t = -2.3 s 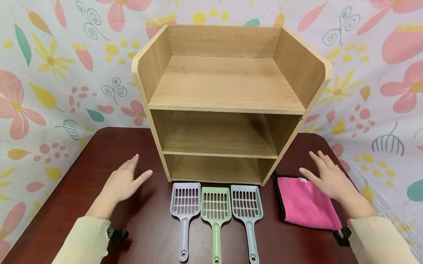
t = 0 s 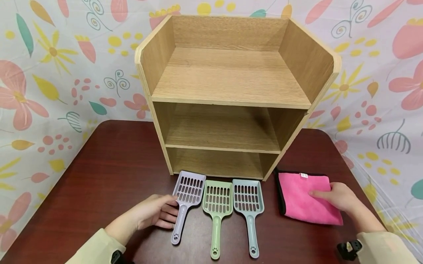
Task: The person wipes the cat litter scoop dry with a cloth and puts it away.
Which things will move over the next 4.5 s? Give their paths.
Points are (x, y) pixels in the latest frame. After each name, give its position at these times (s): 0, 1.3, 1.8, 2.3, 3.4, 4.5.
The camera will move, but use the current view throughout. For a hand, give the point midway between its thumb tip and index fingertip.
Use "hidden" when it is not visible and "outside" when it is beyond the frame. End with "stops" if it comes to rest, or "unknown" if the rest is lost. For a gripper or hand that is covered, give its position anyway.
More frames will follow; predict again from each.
lavender litter scoop: (186, 199) (186, 190) (183, 188) (186, 181) (231, 193) (225, 181)
pink cloth with black trim: (307, 197) (309, 192) (307, 192) (306, 189) (279, 198) (255, 189)
left hand: (184, 202) (186, 198) (180, 198) (182, 192) (218, 200) (221, 188)
right hand: (322, 194) (322, 183) (321, 183) (321, 181) (284, 186) (266, 165)

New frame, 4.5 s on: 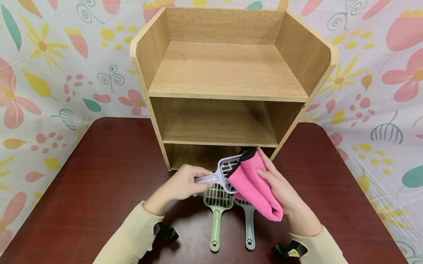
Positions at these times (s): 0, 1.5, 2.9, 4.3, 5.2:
lavender litter scoop: (223, 176) (224, 180) (220, 181) (224, 183) (231, 167)
left hand: (220, 183) (216, 184) (213, 181) (214, 182) (218, 172)
right hand: (264, 159) (262, 168) (243, 168) (254, 171) (270, 166)

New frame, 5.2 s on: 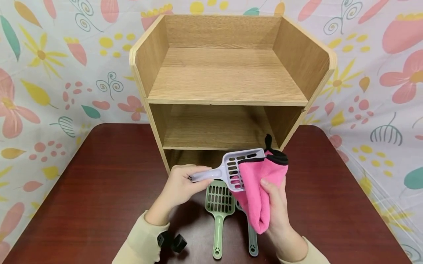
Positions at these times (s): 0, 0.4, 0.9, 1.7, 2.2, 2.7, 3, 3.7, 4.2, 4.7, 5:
lavender litter scoop: (231, 172) (240, 174) (242, 174) (242, 174) (237, 175) (234, 178) (234, 182) (222, 184) (231, 187) (229, 185) (231, 182)
pink cloth with black trim: (260, 186) (265, 181) (272, 177) (268, 178) (268, 177) (278, 177) (273, 178) (250, 185) (257, 185) (255, 185) (262, 181)
left hand: (219, 176) (231, 183) (230, 184) (233, 185) (227, 183) (221, 183) (219, 186) (222, 188) (223, 189) (221, 187) (218, 185)
right hand: (271, 170) (271, 172) (280, 167) (276, 169) (269, 169) (281, 169) (276, 171) (248, 185) (255, 186) (259, 186) (264, 184)

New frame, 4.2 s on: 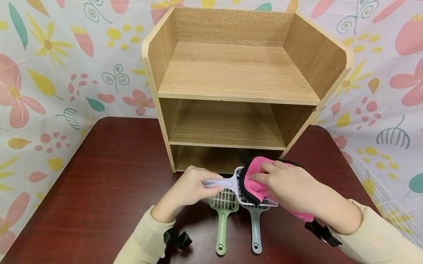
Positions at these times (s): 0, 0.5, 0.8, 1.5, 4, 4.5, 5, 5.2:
lavender litter scoop: (237, 185) (236, 183) (238, 180) (232, 175) (236, 176) (231, 171) (233, 168) (228, 160)
pink cloth with black trim: (264, 184) (262, 184) (269, 180) (279, 181) hidden (273, 188) (277, 187) (278, 186)
left hand: (230, 186) (227, 185) (225, 182) (218, 177) (217, 178) (214, 175) (211, 174) (206, 166)
right hand: (262, 185) (266, 185) (271, 183) (275, 174) unknown

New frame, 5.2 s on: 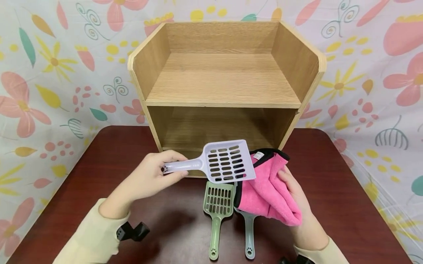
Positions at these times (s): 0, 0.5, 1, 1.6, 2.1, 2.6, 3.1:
lavender litter scoop: (215, 163) (203, 134) (189, 102) (186, 89) (179, 77) (181, 71) (179, 67)
left hand: (193, 170) (174, 144) (163, 115) (164, 101) (168, 91) (173, 84) (176, 74)

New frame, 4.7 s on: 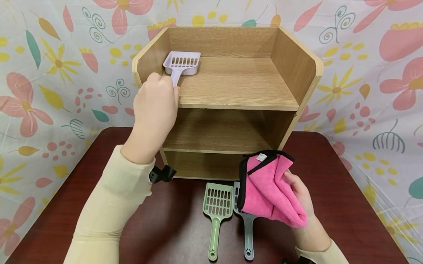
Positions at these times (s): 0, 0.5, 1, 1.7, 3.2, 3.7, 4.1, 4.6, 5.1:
green litter scoop: (217, 211) (217, 211) (217, 211) (217, 211) (218, 207) (219, 203) (218, 201) (210, 197) (208, 188)
left hand: (179, 90) (185, 95) (190, 133) (199, 163) (218, 220) (217, 213) (218, 212) (210, 210) (205, 199)

